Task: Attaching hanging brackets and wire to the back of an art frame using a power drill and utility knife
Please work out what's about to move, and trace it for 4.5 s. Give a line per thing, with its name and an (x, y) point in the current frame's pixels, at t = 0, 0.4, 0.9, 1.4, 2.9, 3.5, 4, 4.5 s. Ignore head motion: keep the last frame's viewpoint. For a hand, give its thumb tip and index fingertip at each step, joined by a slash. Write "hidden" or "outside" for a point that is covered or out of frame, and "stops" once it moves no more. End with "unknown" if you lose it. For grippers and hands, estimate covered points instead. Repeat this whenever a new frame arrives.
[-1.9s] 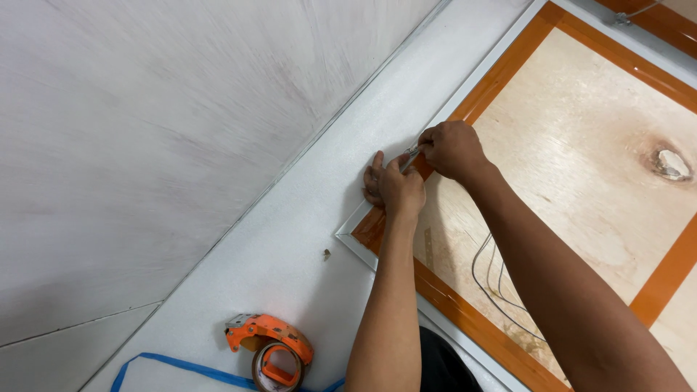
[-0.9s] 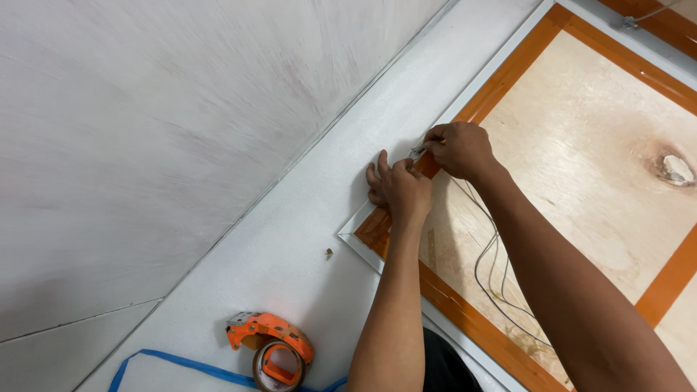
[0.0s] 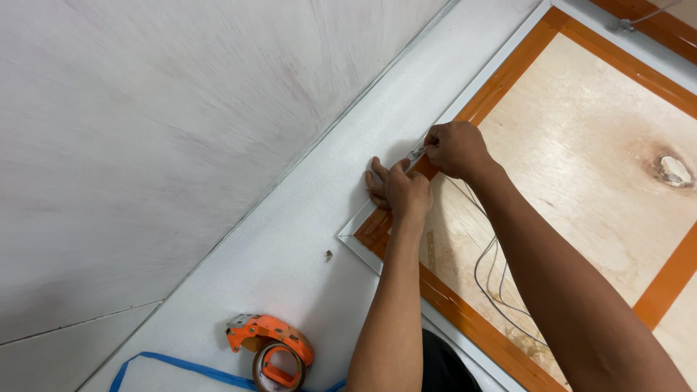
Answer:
gray hanging wire: (481, 259) (482, 261) (479, 261) (476, 261) (512, 229) (543, 269) (539, 266) (540, 262)
left hand: (417, 177)/(410, 165) (418, 175)/(412, 161) (411, 177)/(413, 157) (415, 156)/(410, 155) (413, 163)/(412, 163) (424, 205)/(426, 208) (410, 196)/(414, 198) (411, 193)/(414, 196)
right hand: (433, 148)/(431, 146) (428, 153)/(423, 149) (426, 154)/(418, 148) (422, 151)/(416, 146) (413, 168)/(419, 177) (459, 213)/(458, 208) (425, 191)/(424, 191) (418, 196)/(425, 195)

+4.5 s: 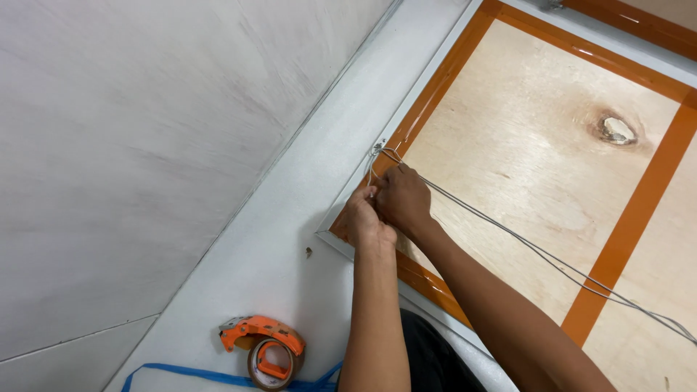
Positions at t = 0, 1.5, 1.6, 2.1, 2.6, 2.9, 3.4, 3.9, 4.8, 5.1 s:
gray hanging wire: (495, 225) (508, 231) (506, 230) (516, 234) (532, 243) (525, 240) (522, 237) (535, 243) (533, 243) (537, 249)
left hand: (367, 185)/(371, 187) (385, 220)/(392, 234) (384, 221)/(390, 234) (399, 208)/(399, 211) (404, 218)/(407, 221) (414, 233)/(412, 238) (358, 157)/(361, 146) (399, 204)/(398, 209) (389, 185)/(396, 170) (404, 178)/(405, 176)
right hand: (380, 187)/(386, 185) (393, 191)/(393, 184) (390, 190)/(389, 185) (408, 210)/(407, 214) (410, 206)/(410, 214) (398, 196)/(395, 197) (405, 204)/(404, 204) (412, 202)/(408, 201) (426, 195)/(422, 203) (423, 199)/(420, 207)

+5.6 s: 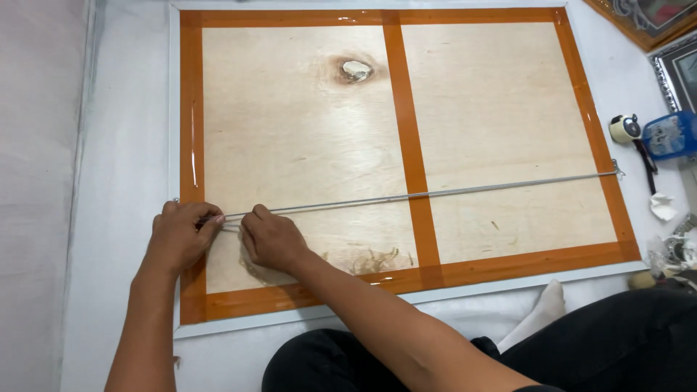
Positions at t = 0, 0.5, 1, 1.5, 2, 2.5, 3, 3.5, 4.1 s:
gray hanging wire: (403, 197) (355, 204) (341, 202) (321, 207) (315, 207) (325, 207) (321, 205) (328, 207) (341, 207)
left hand: (219, 221)/(218, 219) (199, 218)/(200, 214) (199, 211)/(203, 207) (200, 214)/(203, 210) (169, 252)/(156, 239) (161, 223)/(157, 241) (162, 263)/(156, 250) (189, 214)/(190, 201) (200, 218)/(201, 217)
right hand: (244, 230)/(250, 229) (234, 221)/(242, 222) stops

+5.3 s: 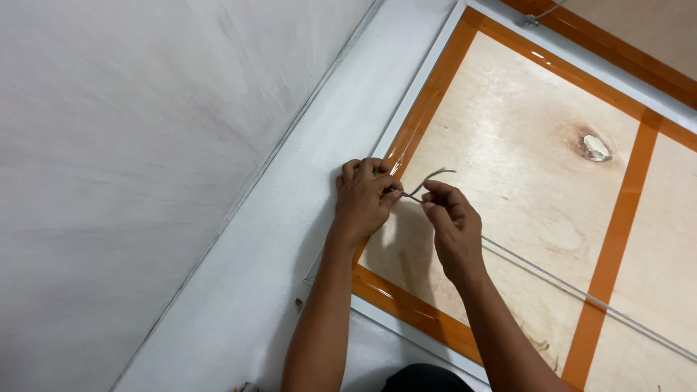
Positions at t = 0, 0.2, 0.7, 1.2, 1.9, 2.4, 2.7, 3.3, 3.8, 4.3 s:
gray hanging wire: (528, 265) (522, 261) (519, 270) (512, 270) (513, 269) (508, 259) (506, 258) (519, 265) (504, 251) (501, 252)
left hand: (399, 195)/(399, 194) (398, 195)/(399, 193) (395, 193)/(398, 194) (396, 195)/(391, 198) (395, 199)/(393, 200) (395, 197)/(392, 199) (393, 195)/(391, 197) (398, 202)/(382, 194) (387, 188)/(384, 195) (383, 176)/(390, 164)
right hand: (429, 205)/(424, 189) (414, 210)/(417, 200) (414, 200)/(414, 201) (405, 205)/(409, 206) (412, 203)/(411, 204) (405, 194)/(405, 195) (402, 198)/(402, 198) (402, 196)/(397, 202) (399, 195)/(399, 195) (396, 192)/(399, 196)

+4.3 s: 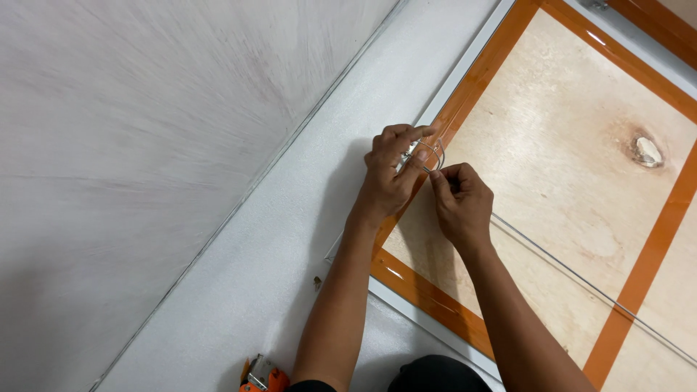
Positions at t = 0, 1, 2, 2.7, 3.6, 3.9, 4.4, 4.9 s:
gray hanging wire: (544, 250) (544, 254) (558, 271) (541, 257) (545, 263) (542, 258) (535, 254) (535, 253)
left hand: (428, 155)/(436, 143) (421, 168)/(423, 166) (428, 174)/(419, 163) (421, 158)/(422, 163) (423, 169)/(415, 165) (425, 171)/(419, 182) (415, 155)/(425, 146) (419, 166)/(417, 169)

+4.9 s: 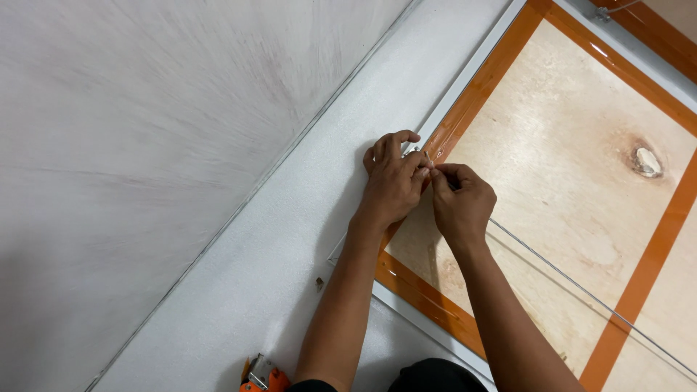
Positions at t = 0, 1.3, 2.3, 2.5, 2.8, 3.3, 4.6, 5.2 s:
left hand: (427, 169)/(425, 171) (422, 176)/(420, 178) (419, 164)/(426, 161) (420, 164)/(424, 164) (421, 164)/(423, 162) (410, 158)/(421, 153) (417, 158)/(418, 160) (426, 173)/(424, 169)
right hand: (436, 173)/(439, 171) (444, 183)/(439, 166) (441, 170)/(439, 168) (440, 168)/(437, 167) (430, 169)/(433, 167) (426, 171)/(424, 167) stops

